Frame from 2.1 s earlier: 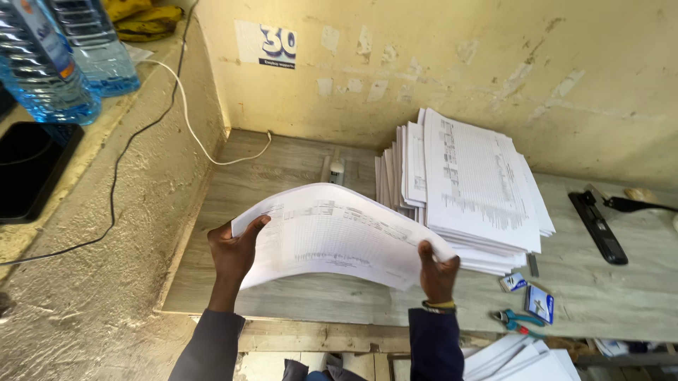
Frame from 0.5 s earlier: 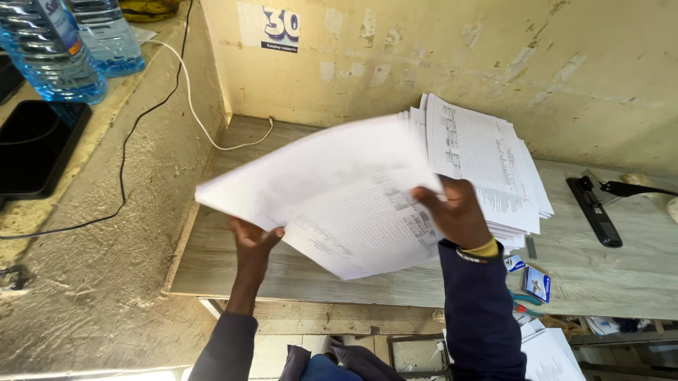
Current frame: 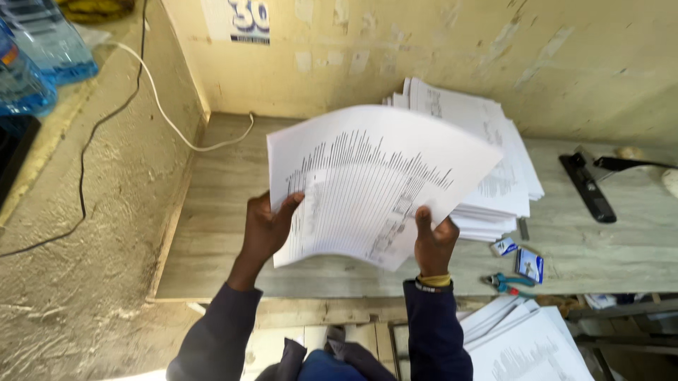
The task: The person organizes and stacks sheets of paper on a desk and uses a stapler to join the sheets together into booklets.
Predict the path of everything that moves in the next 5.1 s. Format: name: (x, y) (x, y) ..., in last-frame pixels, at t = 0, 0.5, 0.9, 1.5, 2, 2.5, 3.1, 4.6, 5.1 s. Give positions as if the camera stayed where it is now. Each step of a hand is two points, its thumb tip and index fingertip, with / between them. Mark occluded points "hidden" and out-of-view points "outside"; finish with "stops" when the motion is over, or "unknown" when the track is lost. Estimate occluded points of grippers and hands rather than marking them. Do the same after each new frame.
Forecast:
sheaf of printed paper sheets: (366, 185) (354, 212) (358, 197) (342, 215) (339, 213) (343, 217) (340, 201) (331, 222) (334, 215)
left hand: (301, 204)/(290, 225) (314, 227)/(304, 217) (307, 203)/(301, 209) (306, 231)/(295, 225) (283, 175)/(281, 182) (296, 205)/(284, 214) (297, 206)/(288, 219) (376, 186)/(380, 177) (276, 186)/(264, 188)
right hand: (423, 216)/(418, 227) (400, 240)/(395, 241) (402, 232)/(399, 233) (381, 247)/(380, 251) (381, 245)/(380, 252) (390, 242)/(387, 245) (386, 231)/(386, 229) (373, 247)/(372, 250) (429, 242)/(428, 231)

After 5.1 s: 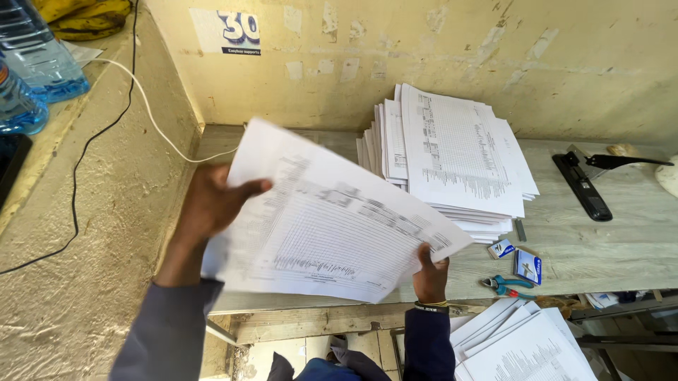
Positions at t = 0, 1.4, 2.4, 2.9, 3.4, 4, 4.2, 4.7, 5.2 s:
sheaf of printed paper sheets: (328, 222) (321, 233) (326, 236) (317, 244) (268, 265) (264, 256) (269, 254) (259, 274) (255, 288)
grey heavy-duty stapler: (308, 157) (308, 157) (308, 157) (308, 157) (308, 157) (308, 157) (308, 156) (327, 200) (334, 217)
left hand: (269, 196)/(258, 198) (250, 249)/(239, 253) (256, 258)/(247, 264) (247, 269)/(245, 268) (242, 323)/(238, 337) (254, 304)/(247, 321) (250, 304)/(244, 315) (224, 324)/(212, 353) (216, 341)/(213, 359)
right hand: (426, 246)/(424, 235) (395, 241)/(401, 234) (391, 253)/(393, 250) (390, 249)/(391, 243) (293, 204)/(301, 192) (314, 181)/(309, 171) (314, 172)/(299, 164) (332, 213)/(321, 212) (354, 232)/(350, 210)

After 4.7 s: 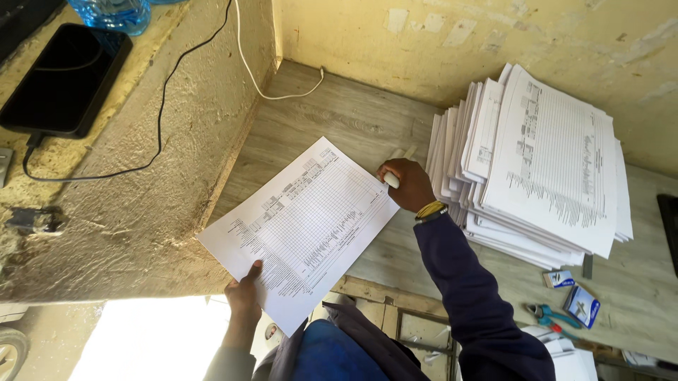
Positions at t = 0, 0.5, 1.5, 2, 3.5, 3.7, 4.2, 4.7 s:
sheaf of printed paper sheets: (302, 228) (295, 240) (292, 274) (299, 297) (356, 225) (362, 227) (364, 224) (366, 221)
grey heavy-duty stapler: (394, 177) (394, 196) (378, 190) (405, 161) stops
left hand: (261, 265)/(244, 285) (250, 278)/(244, 291) (234, 299)/(230, 303) (240, 291)/(230, 285) (278, 222)/(270, 211) (279, 224)/(271, 211) (286, 233)/(274, 218) (285, 220)/(278, 208)
right hand: (392, 190)/(382, 187) (411, 217)/(414, 194) (376, 210)/(389, 199) (396, 301)/(387, 305) (461, 265)/(458, 256) (448, 270)/(456, 256) (449, 258)/(464, 243) (470, 257)/(481, 244)

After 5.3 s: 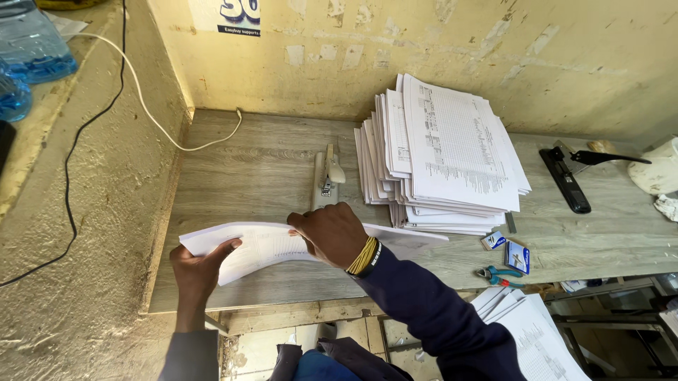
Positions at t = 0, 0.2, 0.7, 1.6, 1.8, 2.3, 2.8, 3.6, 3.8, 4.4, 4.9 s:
sheaf of printed paper sheets: (302, 243) (308, 241) (335, 224) (345, 212) (341, 226) (346, 229) (275, 269) (278, 293) (280, 300) (326, 315) (330, 315)
left hand: (241, 256)/(224, 243) (220, 248)/(154, 246) (288, 227)/(286, 246) (306, 232)/(293, 237) (305, 252)/(290, 253) (294, 267)/(291, 264) (268, 312)/(236, 322) (267, 326)/(256, 347) (270, 334)/(259, 350) (228, 336)/(241, 321) (261, 289)/(262, 289)
right hand: (307, 238)/(300, 232) (318, 229)/(315, 220) (407, 232)/(402, 245) (406, 241)/(404, 242) (391, 249)/(388, 247) (384, 263)/(380, 257) (325, 246)/(324, 246) (369, 324)/(345, 315) (352, 326)/(346, 316) (399, 309)/(391, 305) (400, 302)/(391, 297)

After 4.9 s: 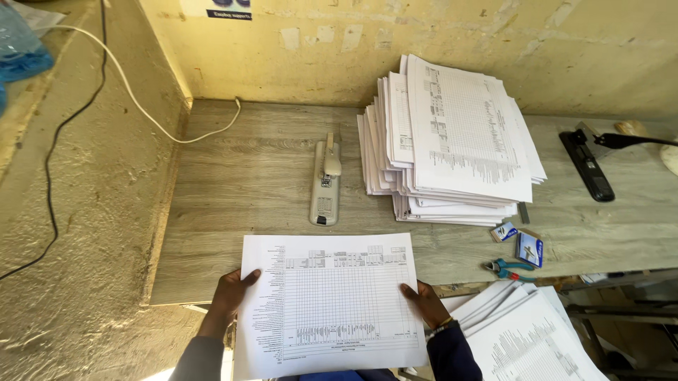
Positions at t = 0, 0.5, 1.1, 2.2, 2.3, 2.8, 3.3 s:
sheaf of printed paper sheets: (331, 304) (330, 219) (327, 238) (328, 217) (334, 226) (336, 230) (329, 218)
left hand: (261, 278)/(262, 277) (226, 252)/(222, 245) (254, 255)/(242, 241) (257, 243)/(239, 237) (261, 256)/(243, 253) (266, 254)/(247, 245) (254, 247)/(226, 237)
right hand: (402, 291)/(394, 285) (433, 247)/(426, 235) (415, 247)/(423, 228) (404, 235)/(416, 219) (394, 246)/(409, 230) (401, 248)/(404, 240) (405, 234)/(411, 224)

